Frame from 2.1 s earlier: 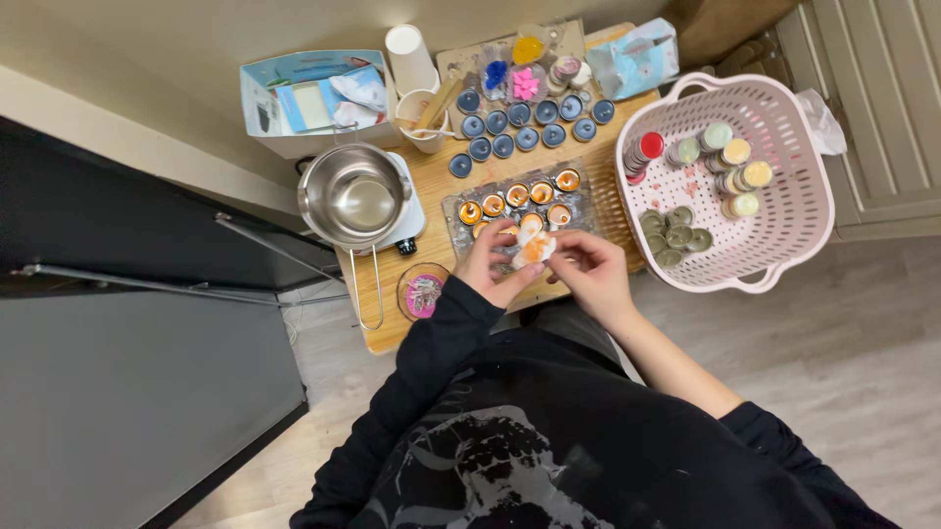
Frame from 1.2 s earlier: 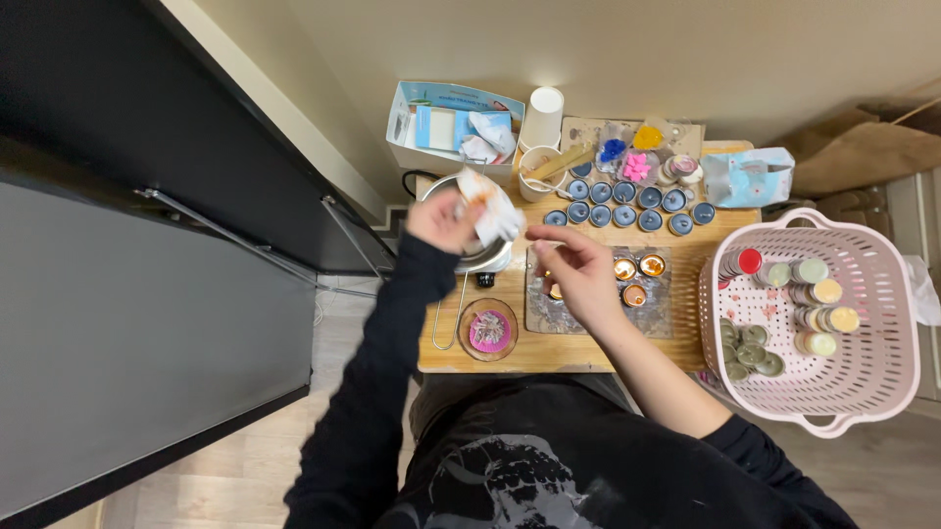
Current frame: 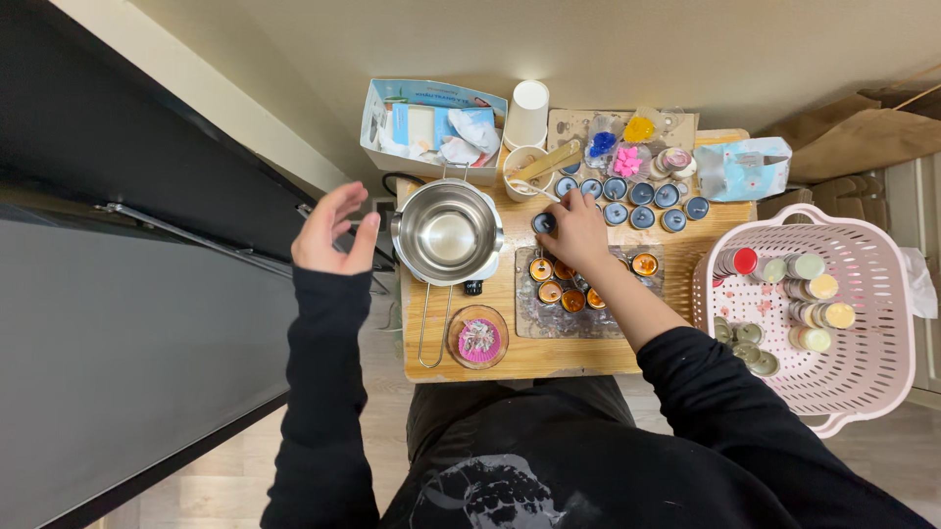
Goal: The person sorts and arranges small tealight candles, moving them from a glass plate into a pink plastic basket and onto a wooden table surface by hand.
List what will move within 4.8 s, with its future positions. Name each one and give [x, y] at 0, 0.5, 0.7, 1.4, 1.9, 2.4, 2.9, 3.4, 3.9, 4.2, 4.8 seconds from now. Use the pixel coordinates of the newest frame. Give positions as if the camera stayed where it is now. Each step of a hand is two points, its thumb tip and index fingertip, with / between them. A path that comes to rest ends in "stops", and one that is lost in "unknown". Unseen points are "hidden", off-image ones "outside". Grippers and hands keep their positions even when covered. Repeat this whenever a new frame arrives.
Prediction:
blue tealight candle: [544, 223] [562, 263] [572, 292] [709, 339] [753, 337] [786, 341] [702, 308] [704, 306] [714, 310] stops
blue tealight candle: [568, 225] [568, 225] [568, 225] [568, 225] [568, 225] [568, 225] [568, 225] [568, 225] [568, 225] [569, 209] [736, 287]
left hand: [375, 217]/[353, 184] [469, 280]/[468, 249] [523, 300]/[527, 278] [650, 311]/[672, 315] [683, 319]/[691, 318] [659, 325]/[668, 327] [602, 298]/[605, 299] [563, 257]/[558, 257] [552, 223]/[527, 196] [550, 218]/[528, 202] [680, 294]/[669, 262]
right hand: [540, 237]/[550, 213] [557, 275]/[567, 248] [567, 302]/[579, 270] [707, 360]/[729, 315] [762, 365]/[776, 325] [753, 350]/[778, 320] [686, 321]/[699, 301] [702, 314]/[712, 296] [729, 313]/[734, 296] [736, 315]/[741, 300] [729, 302]/[721, 280]

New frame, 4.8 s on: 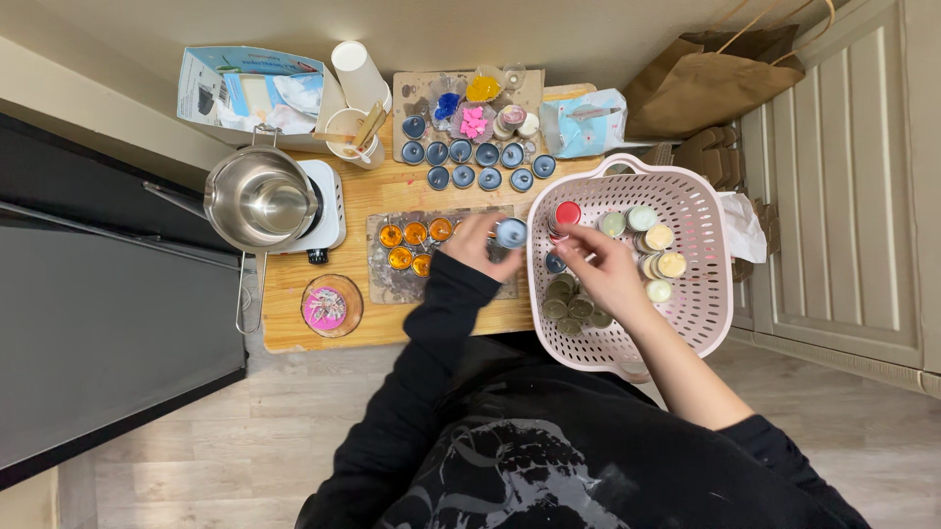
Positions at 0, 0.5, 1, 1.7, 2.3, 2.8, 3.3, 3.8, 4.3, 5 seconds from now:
blue tealight candle: [510, 232] [581, 248] [578, 256] [579, 257] [579, 257] [579, 257] [579, 257] hidden hidden hidden
blue tealight candle: [413, 151] [413, 151] [413, 151] [413, 151] [428, 166] [552, 251] [589, 257] [568, 260] [567, 261] [575, 259]
left hand: [515, 247]/[500, 216] [556, 273]/[547, 228] [516, 265]/[501, 236] [430, 169]/[397, 144] [440, 175]/[417, 159] [551, 271]/[548, 236] [570, 273]/[561, 229] [533, 272]/[521, 235] [529, 272]/[519, 235] [443, 193]/[421, 176]
right hand: [562, 252]/[559, 231] [595, 248]/[590, 243] [591, 259]/[593, 255] [601, 267]/[602, 258] [603, 269]/[602, 262] [572, 253]/[565, 246] [600, 255]/[596, 254] [574, 259]/[579, 254] [573, 259]/[580, 254] [591, 260]/[591, 254]

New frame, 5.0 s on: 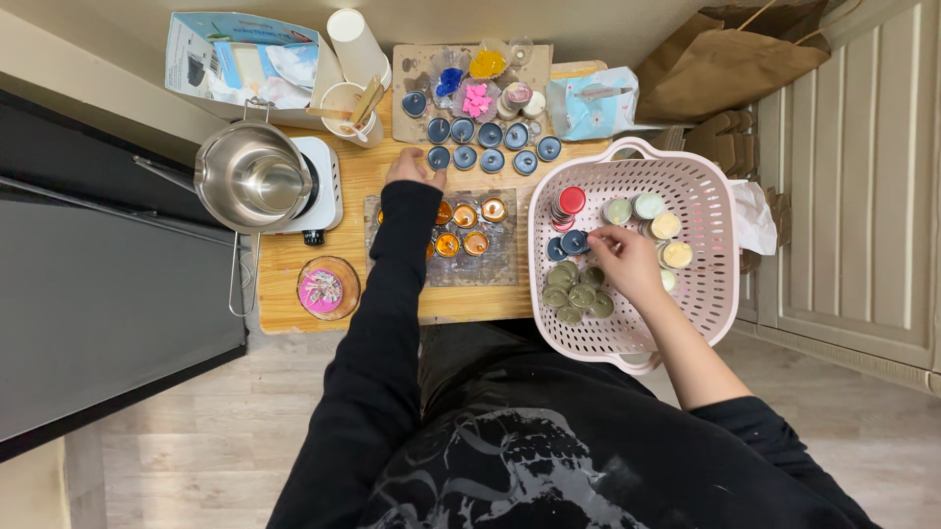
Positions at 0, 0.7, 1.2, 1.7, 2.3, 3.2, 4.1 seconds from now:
blue tealight candle: [438, 157] [454, 174] [572, 246] [557, 249] [554, 252] [563, 250] [563, 250]
blue tealight candle: [413, 104] [413, 104] [413, 104] [413, 104] [413, 104] [424, 104] [462, 158]
left hand: [442, 171]/[421, 153] [467, 182]/[445, 166] [570, 266]/[574, 227] [525, 247]/[511, 210] [512, 238]/[498, 214] [429, 122]/[411, 97] [477, 171]/[447, 150]
right hand: [591, 243]/[592, 237] [602, 235]/[601, 230] [580, 245]/[576, 244] [560, 247]/[567, 234] [553, 243]/[558, 230] [609, 249]/[608, 240] [571, 240]/[569, 227]

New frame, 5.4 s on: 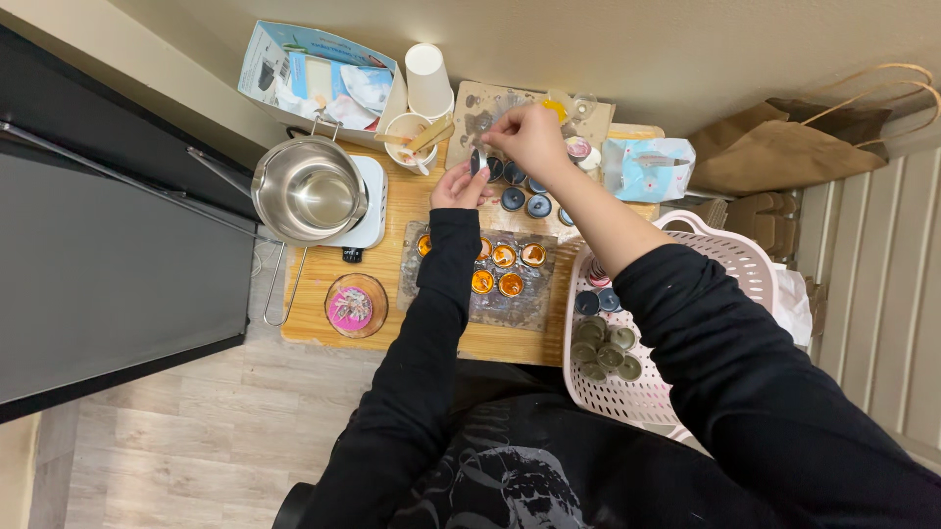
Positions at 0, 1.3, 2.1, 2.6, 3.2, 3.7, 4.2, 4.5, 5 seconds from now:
blue tealight candle: [476, 162] [628, 315] [604, 315] [605, 311] [609, 308] [582, 311] stops
left hand: [485, 174]/[474, 163] [617, 333]/[617, 288] [577, 313]/[570, 281] [572, 310]/[566, 280] [565, 309]/[561, 280] [563, 309]/[561, 279] [559, 304]/[556, 275] [512, 239]/[504, 220] [493, 194]/[493, 160]
right hand: [488, 138]/[497, 134] [641, 311]/[637, 310] [619, 313]/[620, 309] [613, 315]/[618, 308] [607, 328]/[622, 306] [583, 337]/[591, 306] [582, 338]/[594, 305] [593, 337]/[604, 301] [604, 325]/[614, 294]

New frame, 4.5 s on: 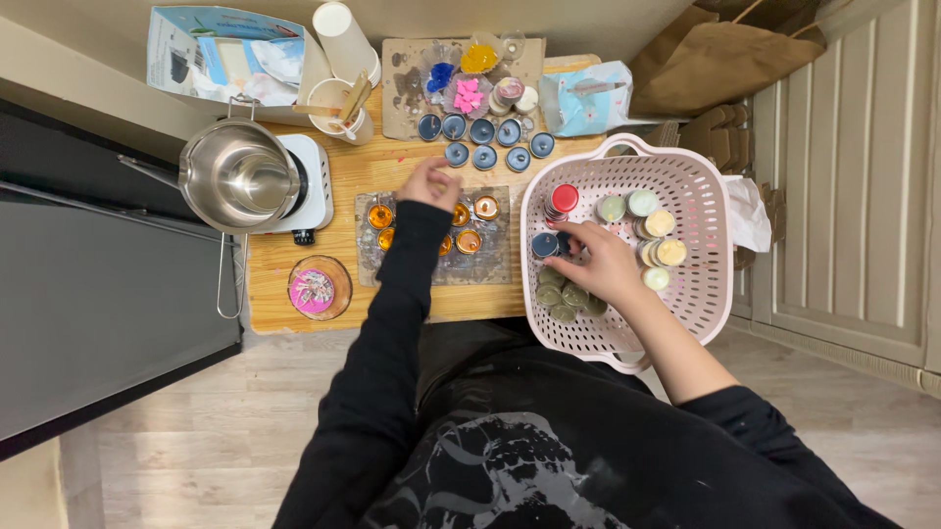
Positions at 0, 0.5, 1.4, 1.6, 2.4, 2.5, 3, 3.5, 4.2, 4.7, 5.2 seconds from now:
blue tealight candle: [429, 126] [433, 118] [539, 208] [570, 213] [574, 243] [575, 242] [578, 246] [595, 252] [597, 241] [576, 240] [577, 244]
left hand: [460, 183]/[448, 166] [437, 143]/[431, 108] [547, 233]/[538, 190] [550, 237]/[536, 189] [517, 231]/[505, 199] [515, 232]/[505, 199] [509, 231]/[498, 199] stops
right hand: [550, 264]/[555, 226] [556, 249]/[561, 216] [559, 213]/[552, 211] [587, 217]/[583, 215] [584, 243]/[586, 239] [584, 245]/[587, 236] [587, 249]/[589, 238] [607, 250]/[608, 244] [611, 240]/[612, 232] [589, 237]/[592, 233] [588, 241]/[591, 235]

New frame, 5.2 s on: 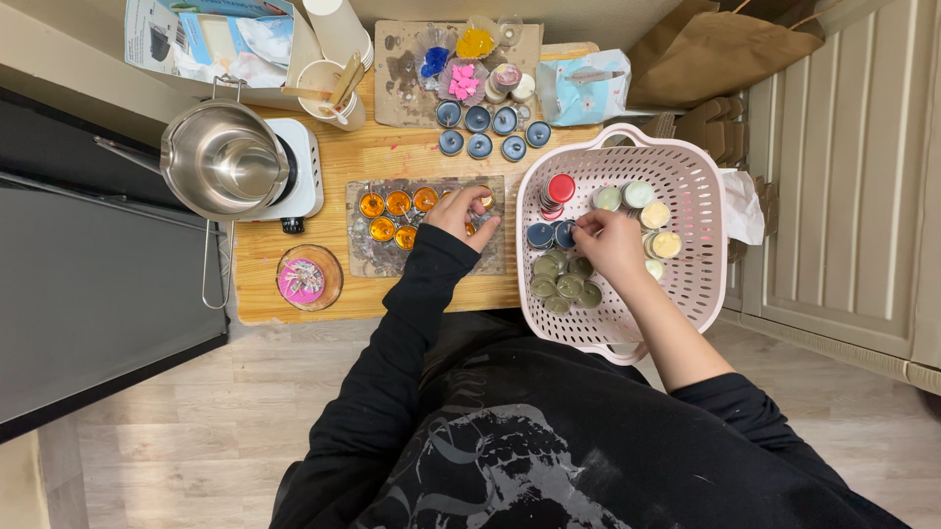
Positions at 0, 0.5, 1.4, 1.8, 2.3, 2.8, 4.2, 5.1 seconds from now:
blue tealight candle: [451, 141] [451, 141] [451, 141] [455, 137] [464, 149] [535, 232] [545, 239] [545, 239]
blue tealight candle: [479, 145] [479, 145] [479, 145] [479, 145] [479, 145] [479, 145] [479, 145] [527, 203]
left hand: [496, 221]/[486, 194] [496, 220]/[485, 194] [469, 180]/[455, 157] [464, 150]/[442, 129] [474, 162]/[451, 145] [535, 251]/[529, 213] [486, 166]/[463, 148] [536, 220]/[523, 189]
right hand: [577, 231]/[580, 226] [579, 228]/[581, 226] [584, 225]/[585, 219] [589, 217]/[590, 212] [591, 215]/[592, 211] [550, 228]/[551, 225] [570, 223]/[571, 215] [577, 218]/[576, 212]

